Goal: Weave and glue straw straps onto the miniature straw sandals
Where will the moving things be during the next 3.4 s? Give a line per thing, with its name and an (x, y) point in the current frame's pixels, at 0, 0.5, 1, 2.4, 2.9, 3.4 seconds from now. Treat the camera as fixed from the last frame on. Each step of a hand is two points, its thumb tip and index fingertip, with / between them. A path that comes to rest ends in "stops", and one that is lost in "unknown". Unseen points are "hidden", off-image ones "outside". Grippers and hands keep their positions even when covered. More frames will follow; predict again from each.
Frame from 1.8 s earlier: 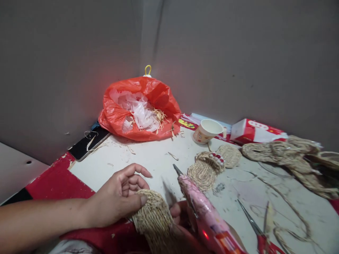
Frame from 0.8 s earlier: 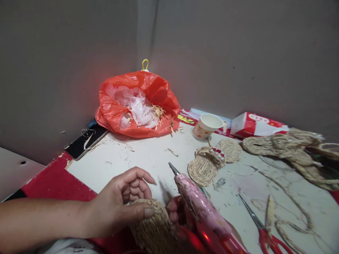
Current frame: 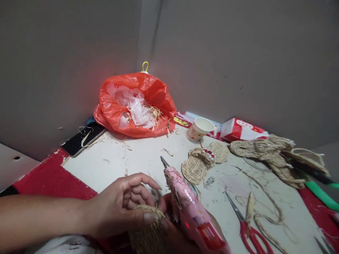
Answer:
woven straw sandal: (149, 234) (158, 225) (167, 214) (152, 194) (147, 187) (150, 190)
pink hot glue gun: (191, 210) (199, 199) (212, 190) (244, 184) (183, 200) (183, 200)
left hand: (157, 221)/(159, 193) (140, 174)/(133, 176) (156, 180)/(156, 166) (169, 167)/(169, 162) (165, 161)/(166, 161) (167, 169)/(164, 163)
right hand: (157, 210)/(160, 211) (167, 198)/(169, 194) (180, 187)/(178, 187) (208, 176)/(211, 186) (211, 221)/(209, 205) outside

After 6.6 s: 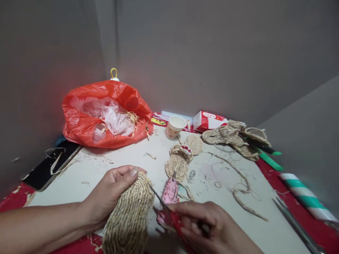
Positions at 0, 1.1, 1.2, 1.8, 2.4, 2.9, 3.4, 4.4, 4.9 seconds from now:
woven straw sandal: (130, 216) (129, 224) (126, 219) (127, 216) (125, 223) (124, 229) (115, 241) (111, 236) (118, 207)
small red-handled scissors: (173, 216) (179, 202) (186, 206) (181, 216) (175, 226) (183, 231) (184, 246) (190, 231) (211, 197)
flat straw strip: hidden hidden hidden hidden hidden (216, 217) (214, 223) (261, 237) (258, 226)
left hand: (142, 170)/(148, 176) (143, 177)/(151, 190) (143, 173)/(151, 183) (143, 171)/(149, 183) (144, 180)/(150, 194) (143, 187)/(153, 202) (145, 194)/(155, 217) (140, 180)/(151, 207) (131, 156)/(142, 171)
right hand: (167, 223)/(163, 232) (187, 211)/(173, 197) (193, 212)/(179, 197) unknown

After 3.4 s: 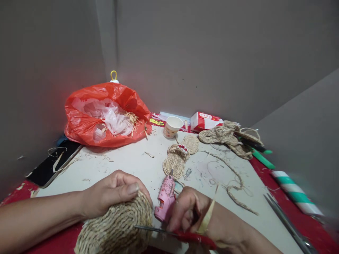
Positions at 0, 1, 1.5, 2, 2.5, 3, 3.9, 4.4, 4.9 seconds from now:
woven straw sandal: (115, 227) (112, 224) (118, 200) (119, 188) (108, 213) (114, 219) (148, 201) (144, 196) (145, 200)
small red-handled scissors: (179, 235) (185, 222) (206, 193) (218, 215) (214, 210) stops
flat straw strip: (208, 216) (252, 229) (250, 221) (205, 188) (177, 167) stops
left hand: (142, 186)/(152, 208) (138, 175)/(148, 199) (131, 154)/(141, 168) (120, 147)/(135, 157) (111, 159)/(132, 170) (109, 173)/(134, 180) (143, 194)/(149, 200) (141, 187)/(147, 191) (142, 198)/(146, 200)
right hand: (187, 247)/(167, 234) (186, 230)/(172, 217) (204, 196)/(195, 189) (226, 216)/(220, 206) (146, 192)/(141, 196) (136, 201)/(138, 210) (169, 192)/(155, 187) (175, 195)/(160, 195) (168, 187)/(162, 175)

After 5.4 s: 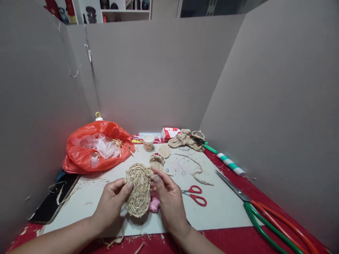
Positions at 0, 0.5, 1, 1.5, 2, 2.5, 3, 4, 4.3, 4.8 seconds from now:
woven straw sandal: (138, 190) (140, 178) (148, 173) (131, 188) (124, 184) (126, 190) (128, 194) (129, 196) (126, 188) (124, 195)
left hand: (133, 184)/(139, 185) (132, 178)/(132, 182) (124, 172)/(128, 171) (125, 171)/(135, 171) (122, 165)/(136, 172) (124, 167)/(138, 176) (126, 169)/(139, 180) (128, 170)/(142, 178) (120, 166)/(135, 176) (120, 169)/(134, 177)
right hand: (155, 175)/(151, 171) (140, 188)/(143, 193) (149, 182)/(148, 183) (127, 213)/(129, 194) (146, 182)/(142, 183) (145, 184)/(141, 183) (143, 189)/(140, 197) (138, 196)/(137, 177) (131, 220)/(124, 200) (129, 218)/(125, 219)

